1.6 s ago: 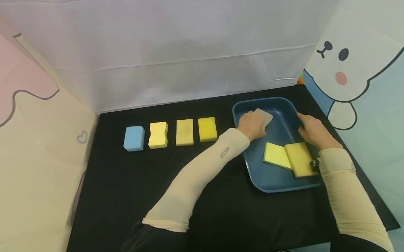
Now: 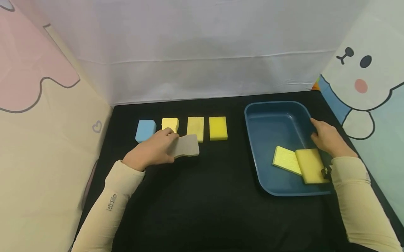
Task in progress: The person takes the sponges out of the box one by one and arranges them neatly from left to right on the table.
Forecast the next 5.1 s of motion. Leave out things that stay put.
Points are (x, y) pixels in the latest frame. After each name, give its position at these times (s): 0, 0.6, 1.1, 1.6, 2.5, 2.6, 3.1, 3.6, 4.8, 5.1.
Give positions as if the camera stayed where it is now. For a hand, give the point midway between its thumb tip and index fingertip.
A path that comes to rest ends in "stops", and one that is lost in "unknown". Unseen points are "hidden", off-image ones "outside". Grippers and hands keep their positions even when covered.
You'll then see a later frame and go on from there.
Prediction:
gray-topped wavy sponge: (184, 146) (148, 155) (137, 158) (140, 164) (141, 163) (139, 165) stops
left hand: (176, 148) (139, 161) (137, 166) (140, 171) (150, 167) (157, 166) (195, 153) (239, 149) (282, 161) (282, 161)

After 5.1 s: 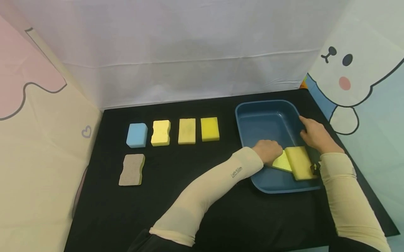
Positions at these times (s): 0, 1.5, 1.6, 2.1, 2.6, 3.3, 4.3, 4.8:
pale yellow flat sponge: (280, 160) (250, 151) (242, 150) (209, 149) (177, 156) (153, 160) (156, 166) (157, 166)
left hand: (273, 159) (236, 153) (228, 152) (195, 153) (163, 161) (147, 175) (155, 180) (157, 175)

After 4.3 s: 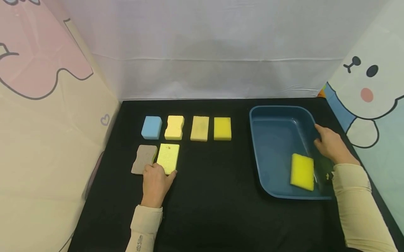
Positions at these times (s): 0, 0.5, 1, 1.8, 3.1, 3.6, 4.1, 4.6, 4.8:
large bright yellow sponge: (302, 172) (302, 172) (302, 172) (302, 172) (303, 173) (303, 173) (300, 169) (267, 162) (249, 157)
left hand: (165, 172) (168, 167) (180, 161) (260, 153) (305, 174) (305, 176) (298, 171) (265, 164) (247, 160)

